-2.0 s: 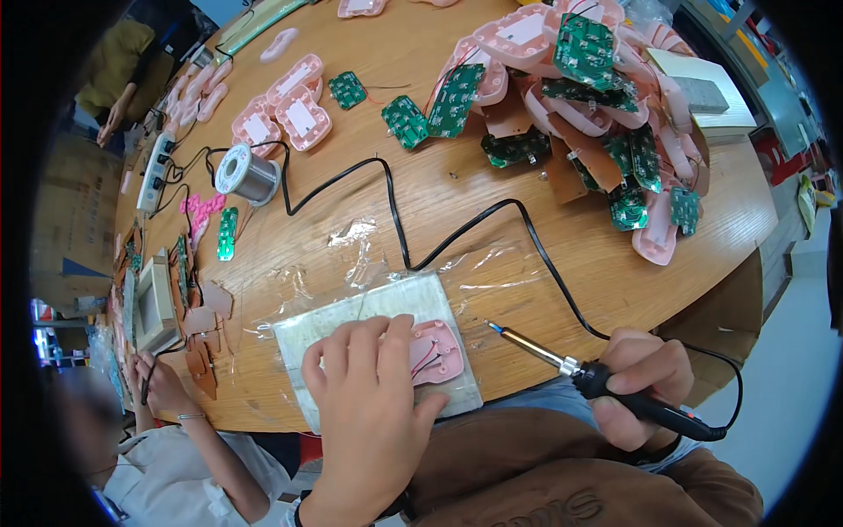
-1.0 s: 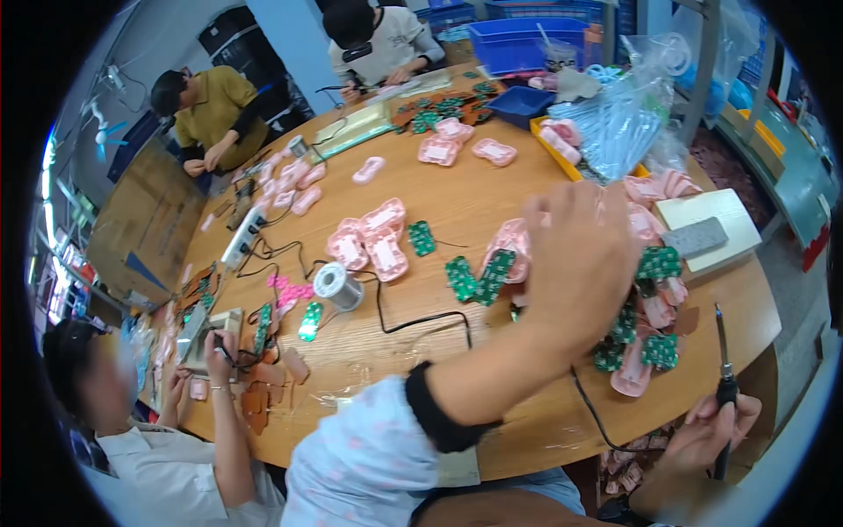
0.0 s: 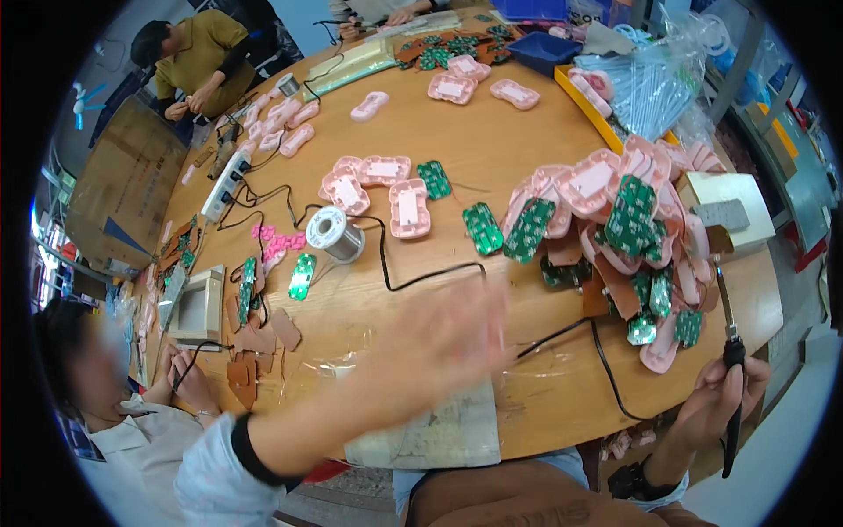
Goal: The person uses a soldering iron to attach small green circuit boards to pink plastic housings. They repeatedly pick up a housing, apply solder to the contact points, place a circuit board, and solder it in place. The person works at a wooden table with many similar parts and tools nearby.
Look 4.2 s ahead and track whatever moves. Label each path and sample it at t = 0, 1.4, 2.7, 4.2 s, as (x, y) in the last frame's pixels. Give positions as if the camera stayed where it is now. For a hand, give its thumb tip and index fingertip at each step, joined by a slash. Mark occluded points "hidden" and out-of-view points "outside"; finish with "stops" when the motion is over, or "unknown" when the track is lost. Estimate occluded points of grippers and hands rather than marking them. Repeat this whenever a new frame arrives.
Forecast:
black soldering iron: (734, 356) (539, 427) (547, 455) (553, 448)
pink plastic housing: (485, 329) (458, 420) (466, 418) (468, 417)
thin solder wire: hidden (343, 484) (357, 473) (347, 472)
left hand: (469, 370)/(508, 356) (464, 444)/(457, 446) (470, 425)/(462, 417) (475, 423)/(468, 422)
right hand: (739, 372)/(744, 358) (511, 458)/(508, 444) (545, 472)/(554, 465) (544, 467)/(560, 453)

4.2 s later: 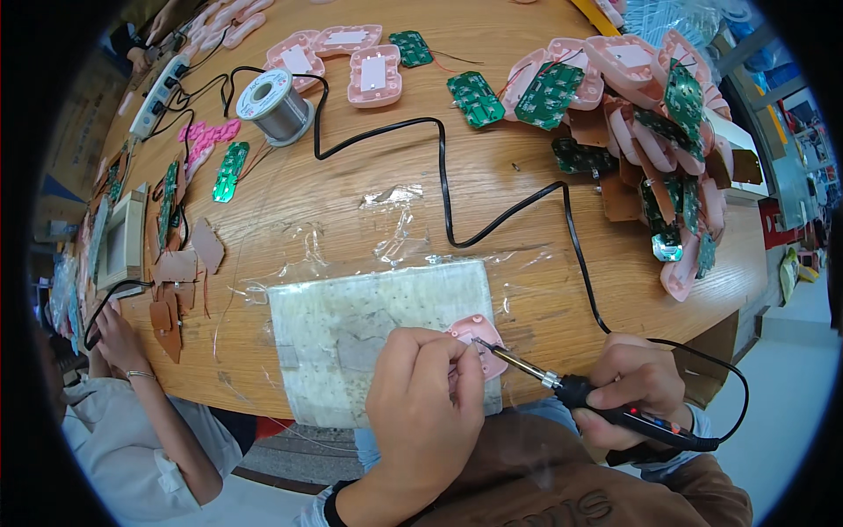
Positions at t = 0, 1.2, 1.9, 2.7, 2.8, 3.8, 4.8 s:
black soldering iron: (580, 393) (619, 351) (656, 359) (654, 340) (660, 336) (608, 354) (636, 360)
pink plastic housing: (461, 353) (466, 357) (466, 357) (466, 357) (466, 357) (448, 383) (464, 345)
green circuit board: hidden (185, 261) (204, 275) (430, 342) (431, 341) (518, 448) hidden
thin solder wire: (300, 435) (331, 377) stops
left hand: (465, 361)/(458, 360) (171, 270)/(159, 260) (207, 291)/(189, 278) (415, 368)/(367, 307) (418, 368)/(368, 309) (475, 442)/(431, 361) (436, 389)/(430, 388)
right hand: (567, 419)/(593, 399) (614, 372)/(644, 349) (676, 379)/(687, 340) (652, 446)/(643, 326) (625, 449)/(638, 338) (528, 421)/(571, 393) (605, 396)/(655, 357)

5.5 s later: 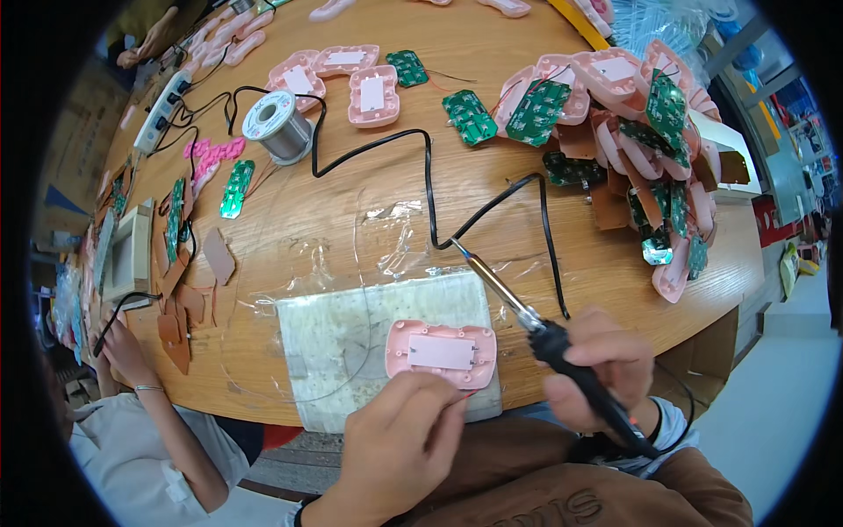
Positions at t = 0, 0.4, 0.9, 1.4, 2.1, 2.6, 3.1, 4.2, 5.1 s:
black soldering iron: (553, 347) (584, 417) (561, 423) (579, 412) hidden hidden (572, 400) (601, 390) (656, 375)
left hand: (456, 415)/(451, 402) (457, 383)/(452, 373) (457, 381)/(455, 371) (458, 380)/(453, 372) (459, 376)/(454, 374) (456, 378)/(452, 375) (456, 373)/(453, 369) (455, 368)/(454, 365) (458, 383)/(466, 323)
right hand: (532, 392)/(569, 354) (577, 442)/(594, 426) (558, 440)/(572, 434) (573, 434)/(590, 420) unknown

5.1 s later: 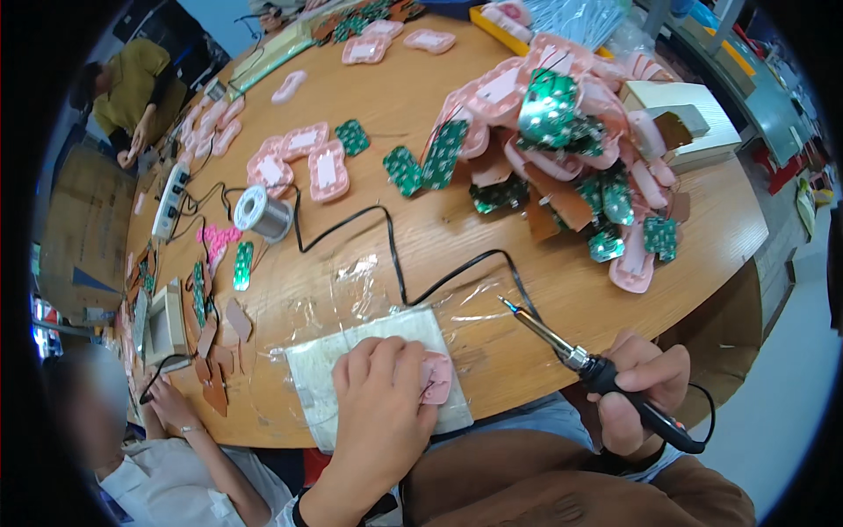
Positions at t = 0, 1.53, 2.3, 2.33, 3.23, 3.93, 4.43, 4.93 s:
black soldering iron: (601, 375) (601, 335) (477, 341) (473, 345) (523, 405) (514, 405) (514, 406) (527, 408)
pink plastic housing: (424, 377) (409, 142) stops
pink plastic housing: (328, 171) (406, 387) (395, 385) (397, 385) (417, 381) stops
thin solder wire: hidden hidden (268, 434) (268, 435) (310, 446) stops
left hand: (429, 399)/(420, 348) (401, 416)/(395, 368) (407, 410)/(398, 401) (415, 413)/(406, 400) (420, 393)/(412, 390) (428, 397)/(418, 393) (429, 397)/(419, 392) (435, 404)/(424, 401)
right hand: (597, 404)/(633, 375) (604, 361)/(632, 331) (460, 393)/(459, 361) (453, 394)/(449, 370) (525, 427)/(532, 409) (518, 427)/(521, 412) (517, 428)/(521, 416) (529, 429)/(540, 415)

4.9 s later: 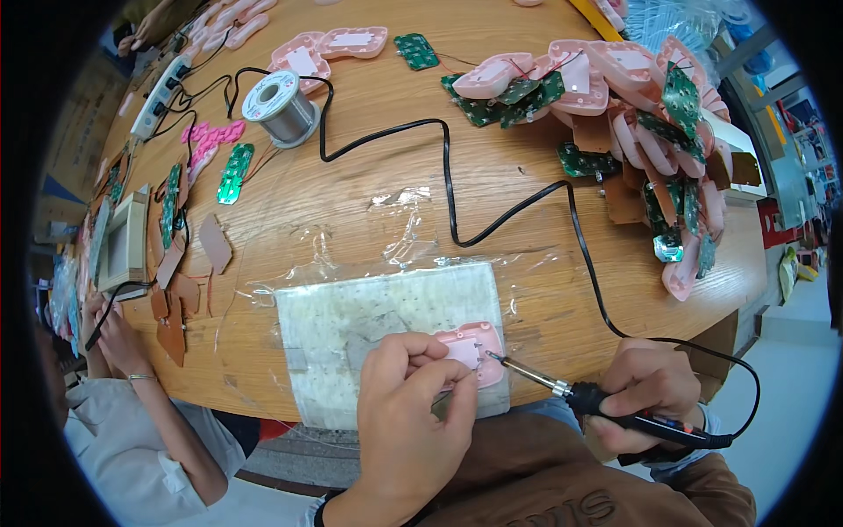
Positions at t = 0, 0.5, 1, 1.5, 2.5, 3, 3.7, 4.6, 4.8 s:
black soldering iron: (589, 401) (574, 411) (623, 368) (625, 352) (627, 359) (629, 251) (611, 397) (595, 403) (589, 407)
green circuit board: (416, 51) (416, 51) (416, 51) (416, 51) (446, 191) (483, 408) (439, 405) stops
thin solder wire: (314, 437) (318, 440) (341, 406) stops
left hand: (469, 385)/(460, 381) (466, 382)/(462, 376) (285, 171)/(285, 154) (371, 64)/(373, 52) (433, 62)/(424, 56) (503, 375)/(501, 360) (460, 382)/(453, 380) (461, 386)/(454, 383) (464, 388)/(458, 387)
right hand: (585, 423)/(608, 409) (573, 434)/(589, 425) (613, 394)/(645, 375) (617, 379)/(647, 356) (618, 386)/(649, 359) (560, 367)/(605, 293) (595, 421)/(634, 396) (587, 424)/(613, 408) (583, 429)/(607, 412)

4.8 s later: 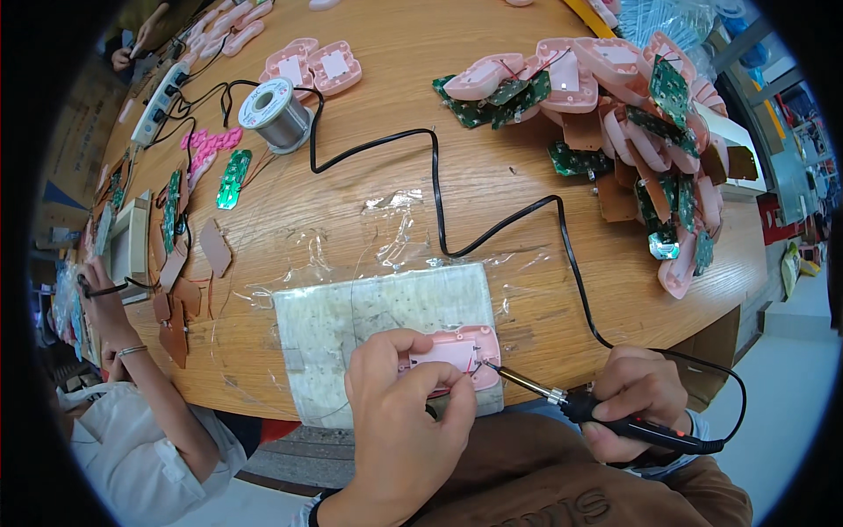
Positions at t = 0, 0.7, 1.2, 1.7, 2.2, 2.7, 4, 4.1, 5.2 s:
black soldering iron: (582, 406) (584, 403) (591, 394) (571, 392) (598, 387) (638, 376) (668, 320) (669, 321) (620, 379)
pink plastic housing: (450, 360) (448, 359) (454, 354) (455, 355) (455, 354) (448, 356) (461, 41) stops
pink plastic housing: (290, 71) (290, 71) (290, 71) (290, 71) (290, 71) (290, 71) (288, 33) (292, 28) (427, 354)
green circuit board: (436, 407) (433, 407) hidden hidden hidden hidden (417, 72) stops
thin solder wire: (337, 407) (337, 407) (337, 407) (337, 407) (337, 407) hidden hidden hidden (308, 437)
left hand: (458, 387)/(452, 386) (458, 386)/(450, 388) (463, 370)/(460, 369) (461, 371)/(458, 369) (463, 369)/(458, 368) (450, 383)/(451, 314) (280, 39)/(263, 33) (274, 36)/(261, 31) (432, 382)/(427, 375)
right hand: (577, 428)/(600, 411) (580, 425)/(606, 407) (585, 415)/(610, 398) (566, 417)/(589, 400) (591, 409)/(621, 388) (630, 401)/(663, 376) (674, 342)/(688, 323) (676, 342)/(689, 323) (613, 401)/(647, 377)

